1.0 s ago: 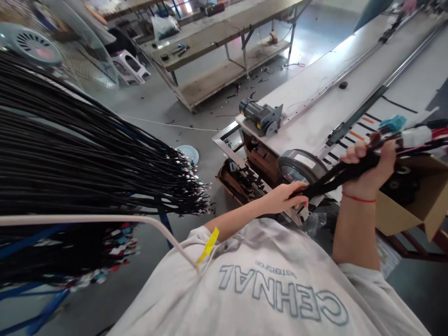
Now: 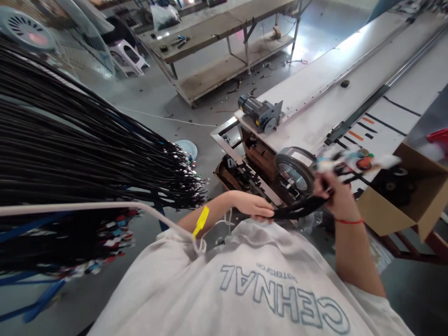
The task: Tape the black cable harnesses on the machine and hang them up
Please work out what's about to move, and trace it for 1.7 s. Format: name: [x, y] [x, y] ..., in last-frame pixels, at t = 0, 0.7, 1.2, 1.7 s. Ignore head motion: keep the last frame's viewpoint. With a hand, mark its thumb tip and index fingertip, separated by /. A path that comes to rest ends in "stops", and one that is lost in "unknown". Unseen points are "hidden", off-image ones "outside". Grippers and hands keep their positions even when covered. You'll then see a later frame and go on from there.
black cable harness with connectors: [308, 204] [271, 183] [279, 173] [280, 181]
left hand: [278, 220]/[268, 226] [264, 188]/[264, 196] [276, 170]/[276, 176] [279, 186]/[278, 189]

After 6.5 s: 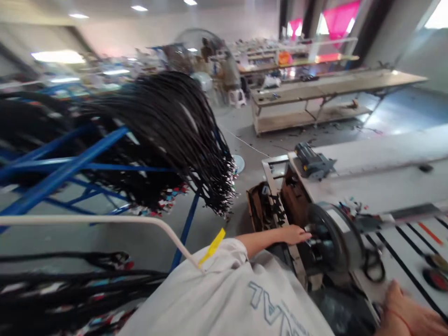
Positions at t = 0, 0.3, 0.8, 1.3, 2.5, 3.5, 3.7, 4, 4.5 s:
black cable harness with connectors: [311, 235] [309, 237] [305, 235] [302, 233] [289, 237] [303, 237] [295, 241] [287, 243] [286, 240]
left hand: [311, 236]/[303, 244] [307, 238]/[297, 247] [302, 236]/[293, 243] [298, 239]/[291, 242] [284, 244]/[280, 247] [297, 244]/[296, 243] [284, 250]/[283, 250] [269, 249]/[267, 247] [281, 248]/[276, 249]
right hand: [397, 279]/[442, 308] [395, 286]/[423, 320] [398, 291]/[420, 318] [400, 292]/[418, 316] [398, 291]/[417, 316] [399, 292]/[420, 317] [404, 294]/[419, 318] [398, 292]/[418, 316] [399, 294]/[419, 319]

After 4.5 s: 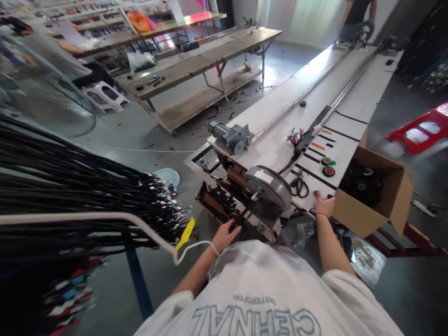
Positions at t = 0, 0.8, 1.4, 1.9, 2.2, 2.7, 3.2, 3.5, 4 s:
black cable harness with connectors: [242, 216] [249, 209] [248, 208] [243, 220] [242, 220] [250, 212] [263, 197] [258, 193] [250, 186]
black-handled scissors: [299, 184] [299, 184] [299, 184] [299, 184] [299, 184] [299, 184] [299, 184] [297, 182] [262, 223]
left hand: [240, 226]/[238, 229] [248, 217]/[247, 220] [249, 215]/[248, 219] [233, 235]/[229, 242] [235, 227]/[233, 236] [247, 209]/[247, 220] [261, 197]/[261, 202] [259, 197]/[254, 194] [252, 188]/[245, 182]
right hand: [317, 191]/[329, 196] [316, 190]/[329, 195] [320, 190]/[329, 196] [317, 190]/[329, 196] [317, 190]/[329, 196] [309, 180]/[320, 177] unknown

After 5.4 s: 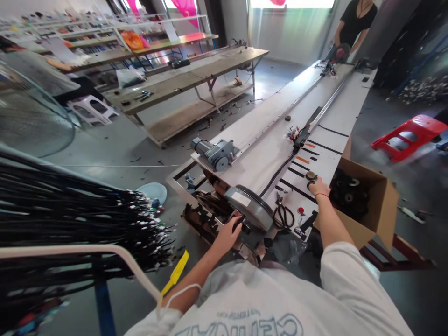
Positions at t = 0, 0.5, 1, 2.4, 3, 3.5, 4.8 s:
black cable harness with connectors: [239, 222] [225, 234] [236, 227] [234, 221] [233, 228] [232, 236] [226, 237]
left hand: [241, 223]/[243, 218] [226, 240]/[225, 248] [235, 230]/[233, 243] [232, 224]/[230, 234] [233, 232]/[233, 232] [228, 249]/[226, 259] [224, 240]/[228, 248]
right hand: [313, 184]/[318, 178] [313, 185]/[319, 178] [311, 182]/[316, 176] [237, 223]/[233, 218] [227, 228]/[221, 221] [303, 207]/[315, 215] [302, 205]/[316, 213]

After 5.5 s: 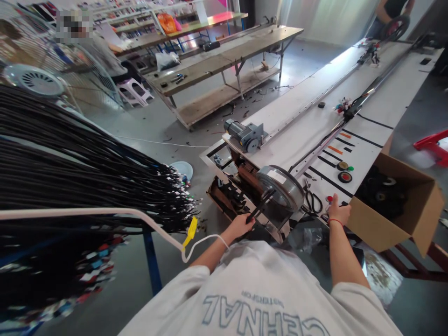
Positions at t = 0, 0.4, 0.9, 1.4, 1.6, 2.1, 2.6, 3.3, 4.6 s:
black cable harness with connectors: [255, 212] [248, 220] [253, 213] [262, 206] [262, 206] [253, 213] [255, 210] [257, 213] [252, 209]
left hand: [253, 222]/[253, 224] [241, 230]/[238, 234] [253, 217]/[251, 222] [264, 209]/[262, 213] [264, 208]/[262, 212] [249, 223]/[248, 227] [255, 216]/[253, 222] [253, 221]/[252, 222] [248, 216]/[245, 219]

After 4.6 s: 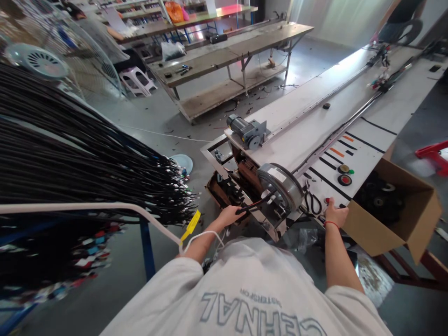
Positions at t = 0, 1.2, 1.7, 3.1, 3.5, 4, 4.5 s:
black cable harness with connectors: [251, 206] [249, 216] [247, 214] [251, 213] [254, 210] stops
left hand: [246, 213]/[243, 217] [254, 207]/[256, 216] [253, 205]/[253, 214] [257, 205]/[257, 215] [261, 201]/[261, 210] [261, 203]/[262, 210] [257, 208]/[256, 216]

